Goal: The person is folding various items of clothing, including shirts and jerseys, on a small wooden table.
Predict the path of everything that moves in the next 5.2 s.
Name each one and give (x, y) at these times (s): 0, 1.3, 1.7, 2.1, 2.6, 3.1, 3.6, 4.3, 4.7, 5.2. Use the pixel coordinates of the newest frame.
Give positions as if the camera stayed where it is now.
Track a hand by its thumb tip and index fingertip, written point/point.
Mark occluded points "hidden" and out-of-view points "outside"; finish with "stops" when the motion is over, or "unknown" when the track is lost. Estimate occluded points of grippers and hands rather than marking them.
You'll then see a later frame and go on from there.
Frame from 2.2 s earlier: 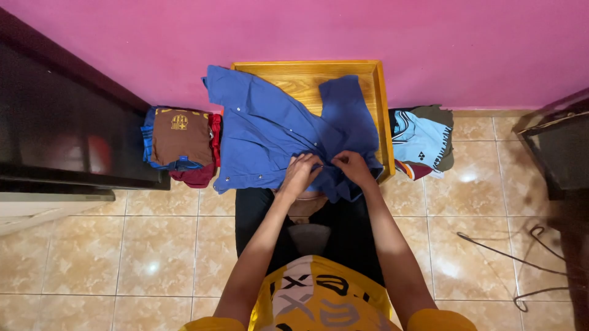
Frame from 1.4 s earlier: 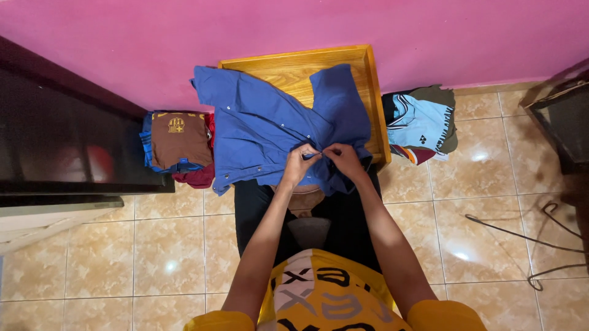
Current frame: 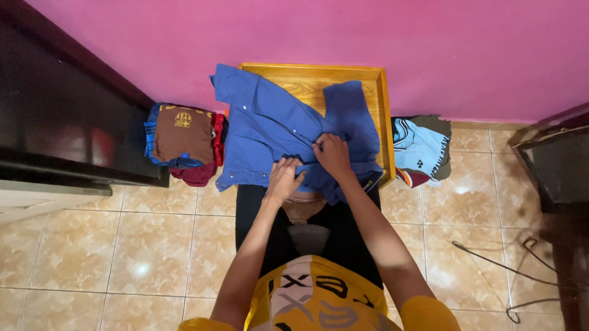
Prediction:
blue button-up shirt: (298, 138) (298, 138) (298, 139) (299, 140) (299, 138) (298, 140) (294, 142) (286, 138) (289, 141) (290, 142)
left hand: (305, 173)/(301, 167) (306, 158)/(305, 153) (306, 159)/(303, 152) (305, 158)/(304, 153) (305, 158)/(300, 152) (298, 160)/(293, 153) (272, 169)/(270, 165) (279, 143)/(278, 139) (284, 149)/(284, 145) (284, 150)/(285, 146)
right hand: (314, 147)/(318, 143) (313, 145)/(313, 144) (307, 152)/(307, 148) (310, 154)/(306, 150) (304, 150)/(304, 151) (310, 150)/(310, 152) (291, 136)/(297, 124) (285, 138)/(290, 137) (294, 143)/(295, 144) (286, 148)/(292, 145)

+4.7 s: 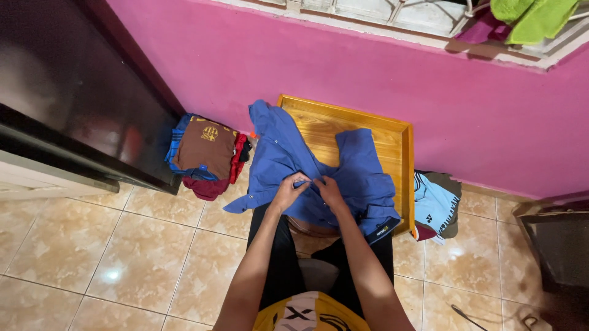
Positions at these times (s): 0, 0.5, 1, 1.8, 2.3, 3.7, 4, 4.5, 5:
left hand: (312, 184)/(312, 180) (311, 185)/(312, 181) (309, 186)/(309, 181) (312, 188)/(310, 184) (293, 191)/(292, 188) (287, 171)/(287, 169) (280, 177)/(280, 174) stops
right hand: (318, 179)/(318, 180) (311, 183)/(315, 181) (309, 182)/(311, 181) (311, 186)/(318, 180) (318, 184)/(321, 182) (293, 169)/(294, 166) (286, 172)/(289, 170) (292, 168)/(292, 167) (283, 172)/(285, 169)

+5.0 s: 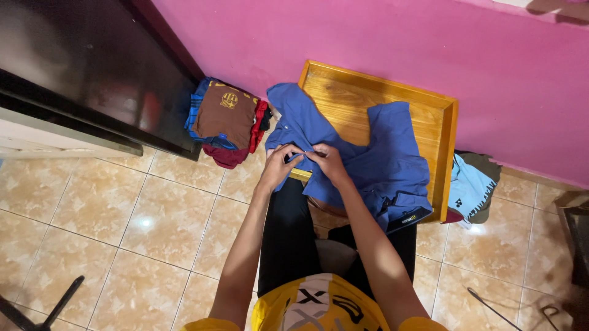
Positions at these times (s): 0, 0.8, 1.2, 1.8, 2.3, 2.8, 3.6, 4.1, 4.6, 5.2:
blue button-up shirt: (346, 165) (346, 168) (346, 166) (350, 167) (355, 172) (355, 184) (382, 164) (384, 159) (381, 161) (379, 161)
left hand: (305, 159)/(304, 155) (306, 158)/(302, 154) (305, 158)/(299, 153) (305, 158)/(301, 152) (274, 193)/(273, 184) (255, 167)/(254, 166) (328, 168)/(329, 165) (333, 146)/(333, 145) (323, 166)/(327, 164) (327, 166)/(320, 165)
right hand: (306, 152)/(308, 148) (306, 157)/(307, 144) (307, 157)/(303, 149) (311, 156)/(313, 145) (396, 212)/(400, 221) (411, 194)/(436, 191) (379, 180)/(376, 173) (335, 179)/(339, 173) (336, 180)/(339, 174) (333, 166)/(333, 163)

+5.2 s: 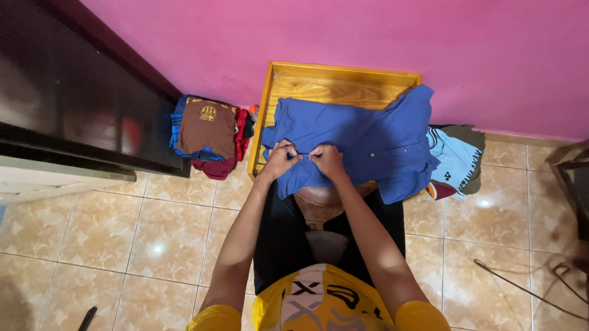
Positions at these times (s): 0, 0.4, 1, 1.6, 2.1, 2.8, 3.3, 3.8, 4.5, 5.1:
blue button-up shirt: (352, 144) (354, 143) (352, 143) (352, 144) (361, 149) (378, 181) (386, 201) (380, 169) (336, 140) (335, 139)
left hand: (303, 157)/(296, 158) (302, 158)/(295, 156) (298, 163)/(296, 158) (299, 187)/(280, 182) (255, 157)/(250, 156) (274, 176)/(264, 156) (214, 203)/(221, 206) (199, 73)/(205, 73) (239, 136)/(241, 130) (240, 106)/(236, 101)
right hand: (309, 157)/(309, 155) (308, 156)/(309, 152) (314, 166)/(317, 152) (389, 186)/(395, 189) (461, 177)/(455, 177) (577, 198)/(573, 186) outside outside (433, 138)/(432, 148) (426, 115)/(431, 115)

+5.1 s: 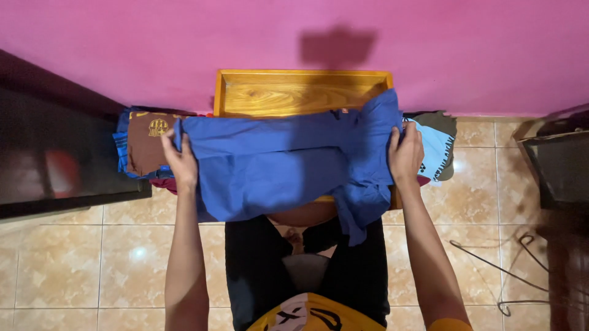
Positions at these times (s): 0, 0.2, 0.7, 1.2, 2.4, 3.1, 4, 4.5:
blue button-up shirt: (299, 164) (297, 159) (302, 159) (302, 181) (295, 159) (288, 168) (312, 167) (316, 167)
left hand: (184, 134)/(178, 129) (193, 138)/(166, 132) (220, 221)/(220, 209) (201, 232)/(209, 224) (204, 169)/(207, 181) (179, 180)/(176, 178) (206, 167)/(203, 164) (236, 193)/(230, 179)
right hand: (396, 129)/(401, 129) (384, 129)/(406, 117) (358, 212)/(359, 215) (404, 219)/(425, 218) (367, 157)/(382, 152) (374, 158)/(381, 148) (228, 172)/(238, 156) (270, 151)/(246, 158)

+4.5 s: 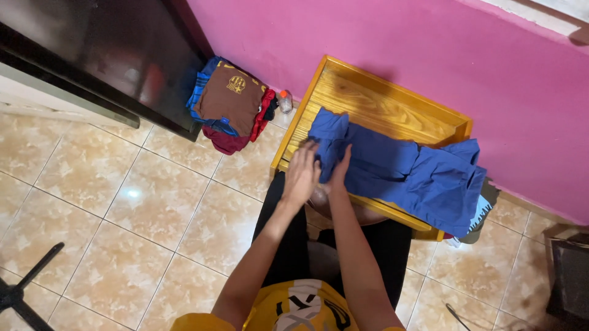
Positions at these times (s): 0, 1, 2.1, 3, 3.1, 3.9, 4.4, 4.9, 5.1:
blue button-up shirt: (394, 170) (400, 174) (404, 178) (403, 176) (402, 176) (407, 177) (408, 183) stops
left hand: (317, 162)/(319, 147) (319, 143)/(323, 142) (329, 145)/(333, 135) (326, 142)/(325, 143) (326, 141)/(325, 142) (323, 136)/(326, 126) (367, 190)/(380, 173) (352, 205)/(373, 177) (346, 199)/(373, 183)
right hand: (352, 142)/(325, 139) (313, 170)/(324, 150) (306, 173)/(332, 146) (309, 170)/(331, 146) (310, 169)/(330, 146) (319, 168)/(335, 140) (392, 186)/(390, 174) (379, 179)/(389, 160) (382, 171)/(387, 155)

